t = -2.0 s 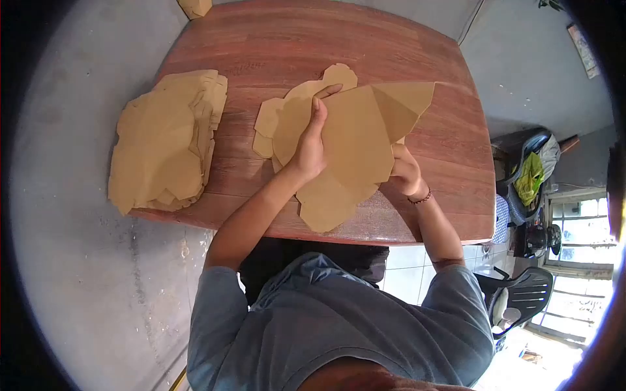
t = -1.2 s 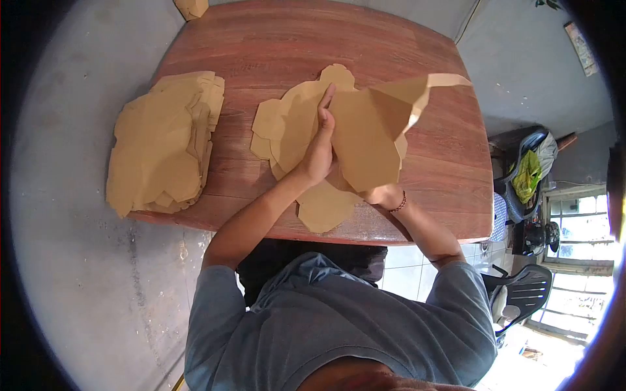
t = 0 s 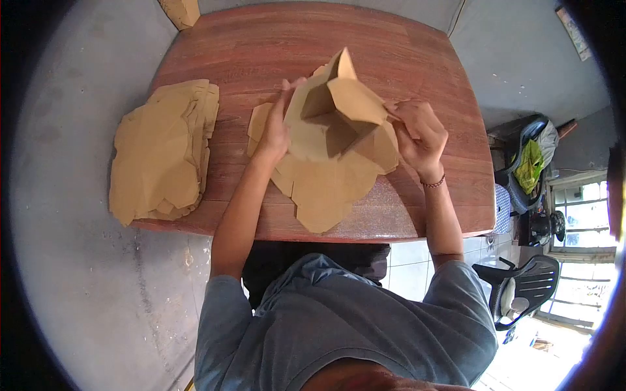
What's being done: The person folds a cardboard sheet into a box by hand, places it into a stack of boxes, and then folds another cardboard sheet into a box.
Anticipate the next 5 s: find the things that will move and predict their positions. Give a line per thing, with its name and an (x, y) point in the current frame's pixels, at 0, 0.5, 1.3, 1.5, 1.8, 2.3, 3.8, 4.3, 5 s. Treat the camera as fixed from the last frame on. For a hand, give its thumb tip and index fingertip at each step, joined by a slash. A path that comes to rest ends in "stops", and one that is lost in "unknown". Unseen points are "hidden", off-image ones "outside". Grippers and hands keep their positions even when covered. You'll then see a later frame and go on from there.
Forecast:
brown cardboard takeout box: (335, 112) (335, 126) (341, 127) (336, 118) (336, 118) (337, 119) (337, 121) (340, 132) (335, 121)
left hand: (285, 81)/(309, 83) (308, 98)/(301, 101) (342, 123)/(342, 112) (335, 119)/(333, 112) (335, 116)/(331, 109) (336, 122)/(332, 112) (342, 136)/(337, 118) (341, 146)/(339, 124) (338, 148)/(337, 119)
right hand: (395, 121)/(390, 110) (383, 140)/(369, 127) (354, 138)/(354, 121) (351, 143)/(348, 120) (350, 146)/(346, 125) (355, 142)/(351, 130) (358, 131)/(363, 104) (357, 146)/(348, 128) (358, 140)/(367, 132)

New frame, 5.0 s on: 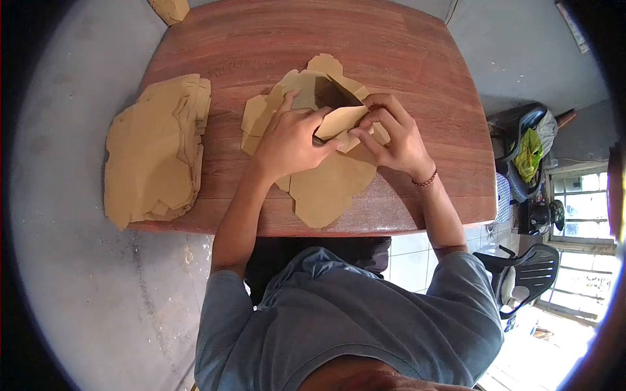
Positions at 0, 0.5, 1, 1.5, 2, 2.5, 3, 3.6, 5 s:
brown cardboard takeout box: (333, 112) (332, 113) (333, 110) (327, 108) (330, 111) (329, 129) (339, 122) (340, 118) (236, 56)
brown cardboard box blank: (322, 161) (322, 161) (322, 161) (322, 161) (322, 161) (322, 161) (322, 161) (322, 161) (313, 123)
thin stack of cardboard blanks: (320, 166) (320, 166) (320, 166) (320, 166) (320, 166) (320, 166) (320, 166) (320, 166) (310, 134)
left hand: (337, 140)/(334, 110) (336, 139)/(332, 111) (340, 124)/(333, 98) (329, 115)/(322, 93) (332, 127)/(327, 99) (283, 106)/(337, 99) (302, 133)/(343, 108) (297, 129)/(331, 108) (261, 80)/(200, 69)
right hand: (358, 132)/(367, 123) (358, 133)/(368, 126) (348, 130)/(357, 97) (342, 143)/(342, 110) (351, 140)/(348, 114) (355, 145)/(348, 114) (367, 110)/(370, 86) (383, 108)/(380, 74) (298, 226)/(293, 210)

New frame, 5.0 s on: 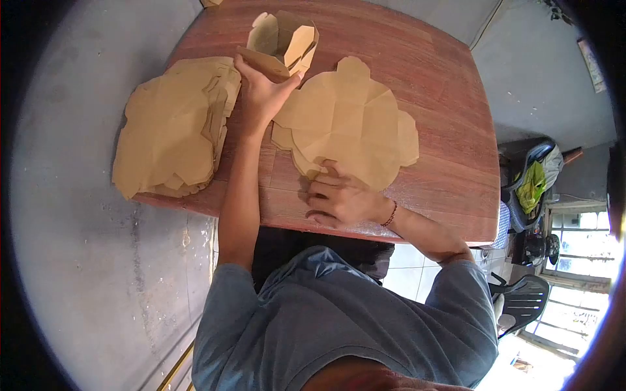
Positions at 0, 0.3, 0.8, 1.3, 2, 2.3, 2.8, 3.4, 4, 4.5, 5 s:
brown cardboard takeout box: (280, 46) (263, 50) (279, 56) (291, 57) (291, 56) (282, 61) (300, 57) (301, 45) (311, 60) (298, 64) (295, 99)
left hand: (300, 74)/(241, 52) (294, 68)/(231, 59) (302, 82)/(252, 63) (298, 87)/(263, 73) (309, 85)/(255, 54) (308, 81)/(256, 53) (312, 81)/(268, 55) (314, 75)/(254, 44) (267, 55)/(278, 48) (254, 56)/(277, 49) (268, 71)/(286, 71)
right hand: (314, 220)/(311, 204) (327, 208)/(327, 196) (355, 146)/(364, 113) (372, 138)/(395, 100) (321, 15)/(324, 16) (270, 49)/(285, 48) (298, 79)/(307, 67) (299, 52)/(307, 46) (307, 64)/(314, 54) (296, 70)/(299, 56) (309, 128)/(302, 122)

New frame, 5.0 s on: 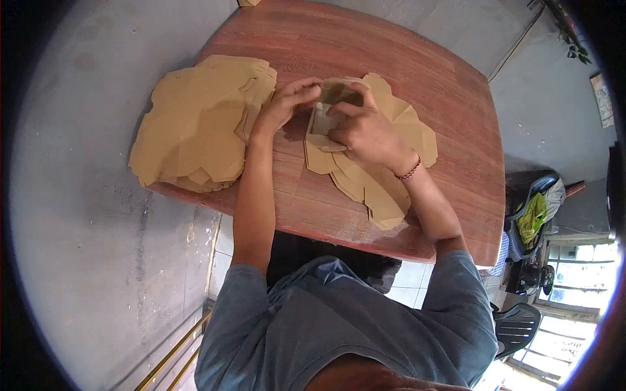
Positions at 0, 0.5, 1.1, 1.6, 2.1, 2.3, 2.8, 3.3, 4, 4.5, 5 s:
brown cardboard takeout box: (335, 113) (329, 134) (330, 134) (333, 133) (322, 78) (304, 74) stops
left hand: (313, 82)/(327, 85) (325, 112)/(326, 100) (327, 104)/(321, 94) (326, 105)/(324, 89) (283, 57)/(267, 46) (283, 58)/(268, 48) (383, 130)/(375, 98) (379, 232)/(411, 187) (380, 230)/(405, 192) (381, 227)/(400, 196) (361, 218)/(395, 191)
right hand: (345, 143)/(339, 137) (343, 162)/(343, 161) (342, 168)/(345, 166) (345, 168)/(346, 166) (328, 91)/(331, 76) (314, 89)/(310, 73) (397, 103)/(402, 77) (423, 138)/(432, 134) stops

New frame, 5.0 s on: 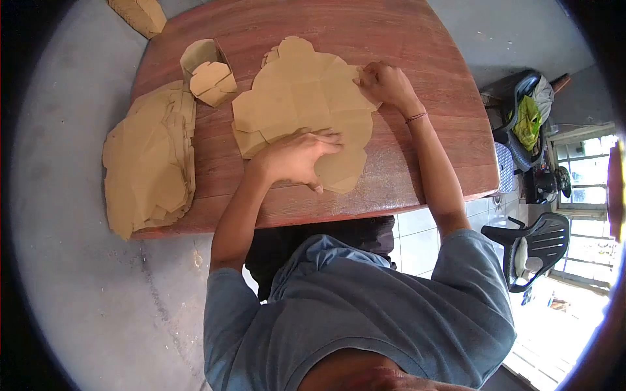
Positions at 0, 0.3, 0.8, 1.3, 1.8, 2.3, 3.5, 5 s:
brown cardboard box blank: (308, 104) (308, 104) (310, 84) (372, 16) (333, 75) (341, 38) (308, 84) (320, 95)
right hand: (356, 81)/(367, 70) (357, 81)/(369, 71) (359, 66)/(369, 52) (425, 38)/(420, 38) (376, 73)/(379, 64) (390, 50)/(386, 44) (366, 95)/(363, 84) (346, 117)/(348, 85)

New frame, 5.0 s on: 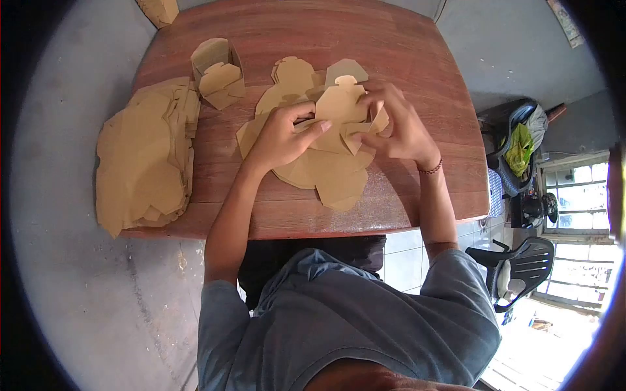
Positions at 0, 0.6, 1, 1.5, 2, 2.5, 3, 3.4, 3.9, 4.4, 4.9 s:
brown cardboard box blank: (342, 117) (323, 112) (344, 99) (355, 116) (351, 115) (351, 113) (354, 111) (365, 131) (357, 137) (343, 129) (321, 112)
left hand: (330, 122)/(327, 116) (335, 139)/(335, 134) (323, 105)/(287, 64) (338, 125)/(337, 87) (335, 120)/(336, 88) (323, 122)/(343, 102) (348, 160)/(345, 101) (360, 170)/(361, 128) (301, 99)/(321, 91) (282, 97)/(322, 93) (265, 82)/(306, 80)
right hand: (357, 139)/(363, 108) (360, 155)/(355, 135) (361, 127)/(363, 103) (353, 134)/(357, 90) (348, 138)/(354, 91) (345, 132)/(352, 101) (397, 131)/(372, 119) (371, 112)/(352, 99) (342, 166)/(334, 127) (322, 184)/(308, 167) (343, 177)/(339, 163)

